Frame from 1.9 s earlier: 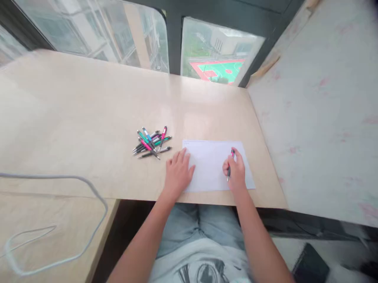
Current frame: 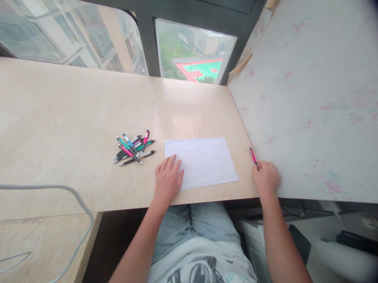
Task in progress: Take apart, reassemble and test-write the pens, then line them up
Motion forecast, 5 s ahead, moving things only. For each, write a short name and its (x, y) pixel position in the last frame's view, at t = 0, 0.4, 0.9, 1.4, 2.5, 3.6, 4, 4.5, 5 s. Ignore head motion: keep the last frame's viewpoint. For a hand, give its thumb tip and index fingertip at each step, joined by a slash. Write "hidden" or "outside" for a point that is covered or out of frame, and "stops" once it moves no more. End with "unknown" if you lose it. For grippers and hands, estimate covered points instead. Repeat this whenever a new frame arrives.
pink pen with black grip: (254, 158) (253, 156) (254, 152) (253, 148) (256, 154) stops
pink pen barrel: (128, 153) (128, 153) (128, 153) (128, 153) (128, 153) (125, 153) (124, 153) (124, 150) (165, 155)
left hand: (181, 170)/(182, 162) (180, 170)/(180, 163) (180, 171)/(181, 162) (179, 172)/(181, 163) (178, 173)/(180, 165) (137, 167)/(132, 169) (140, 160)/(131, 165) (137, 162)/(129, 166) (181, 171)/(179, 165)
right hand: (257, 166)/(257, 163) (255, 164)/(257, 164) (258, 158)/(257, 159) (258, 157)/(255, 159) (211, 171)/(209, 164) (213, 170)/(209, 165) (213, 170)/(209, 165) (214, 170)/(209, 165) (221, 169)/(216, 164)

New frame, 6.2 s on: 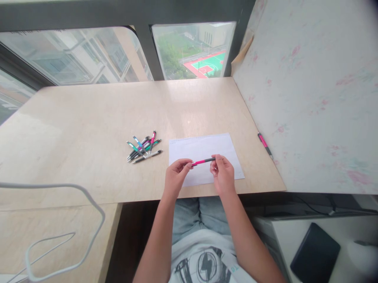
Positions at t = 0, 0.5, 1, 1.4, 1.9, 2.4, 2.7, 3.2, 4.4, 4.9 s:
pink pen barrel: (198, 163) (198, 167) (203, 167) (199, 164) (191, 163) stops
left hand: (192, 164)/(192, 162) (199, 169)/(200, 166) (203, 166)/(204, 171) (195, 162)/(197, 165) (190, 163)/(191, 161) (189, 162)/(189, 159) (189, 162)/(189, 159) stops
right hand: (218, 154)/(213, 158) (220, 155)/(215, 157) (224, 155)/(219, 159) (220, 155)/(211, 156) (213, 158)/(210, 161) (218, 157)/(211, 160) (213, 160)/(211, 167) (211, 163)/(210, 166) (215, 162)/(213, 172) (214, 163)/(211, 174)

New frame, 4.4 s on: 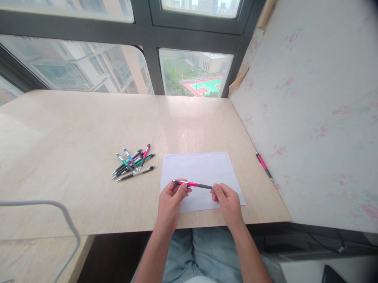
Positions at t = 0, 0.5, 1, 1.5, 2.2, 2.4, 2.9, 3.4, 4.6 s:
black pen grip section: (205, 186) (205, 187) (206, 188) (206, 188) (204, 187) (206, 189) (205, 189) (206, 189) (220, 180)
right hand: (215, 184)/(212, 196) (214, 186)/(211, 199) (215, 187)/(211, 190) (216, 188)/(213, 199) (212, 190)/(208, 192) (215, 188)/(212, 198) (213, 189)/(209, 199) (214, 191)/(211, 196) (228, 183)/(226, 182)

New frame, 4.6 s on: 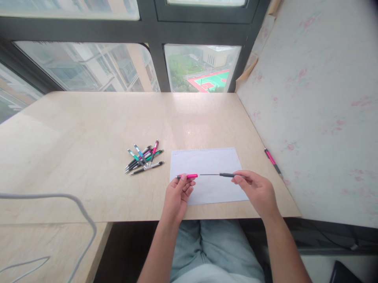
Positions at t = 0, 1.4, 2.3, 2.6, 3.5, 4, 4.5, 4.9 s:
black pen grip section: (227, 175) (220, 158) (219, 159) (222, 158) stops
left hand: (187, 175)/(188, 176) (191, 177)/(190, 176) (190, 177)/(190, 176) (190, 177)/(190, 176) (191, 177)/(190, 175) (195, 179)/(195, 176) (186, 175)/(185, 174) (186, 176)/(185, 174)
right hand: (235, 177)/(233, 176) (223, 162)/(223, 162) (223, 165)/(223, 166) (225, 163)/(226, 164) (215, 176)/(214, 177) (212, 183)/(208, 184) (217, 179)/(213, 181) (217, 180)/(213, 182)

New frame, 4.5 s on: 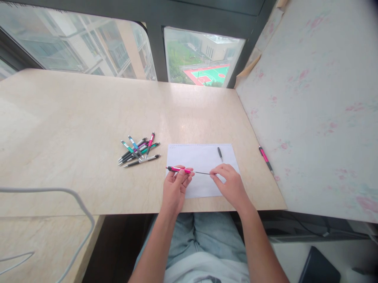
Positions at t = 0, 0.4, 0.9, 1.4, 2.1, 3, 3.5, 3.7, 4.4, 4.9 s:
pink pen barrel: (180, 170) (179, 171) (185, 172) (177, 170) (178, 170) (180, 170) (180, 171) (181, 171) (171, 169) (175, 171)
thin ink refill: (203, 173) (203, 174) (204, 175) (198, 170) (199, 171) (200, 172) (200, 172) (201, 172) (214, 176) (208, 155)
right hand: (214, 175)/(210, 176) (215, 175)/(211, 177) (211, 176)/(207, 177) (220, 161)/(217, 162) (215, 156)/(213, 154) (217, 157)/(217, 153) (217, 156)/(215, 156) (217, 160)/(214, 158) (223, 182)/(220, 185) (214, 160)/(214, 164)

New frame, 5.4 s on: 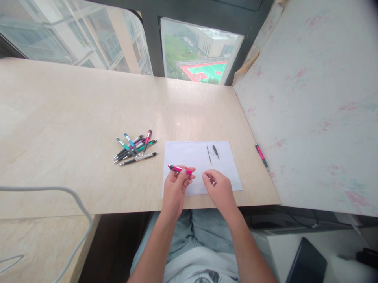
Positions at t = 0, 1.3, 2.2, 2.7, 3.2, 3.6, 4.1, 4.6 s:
pink pen barrel: (181, 171) (181, 170) (181, 170) (180, 170) (183, 170) (196, 157) stops
left hand: (187, 169)/(187, 168) (187, 170)/(186, 167) (186, 169)/(186, 168) (186, 169)/(185, 168) (189, 171)/(186, 166) (200, 164)/(197, 161) (198, 163)/(195, 157) (191, 187)/(192, 192)
right hand: (205, 176)/(202, 178) (210, 176)/(200, 176) (210, 154)/(201, 151) (207, 155)/(200, 152) (231, 169)/(225, 167) (237, 175)/(231, 172) (239, 175)/(232, 173) (235, 182)/(228, 180)

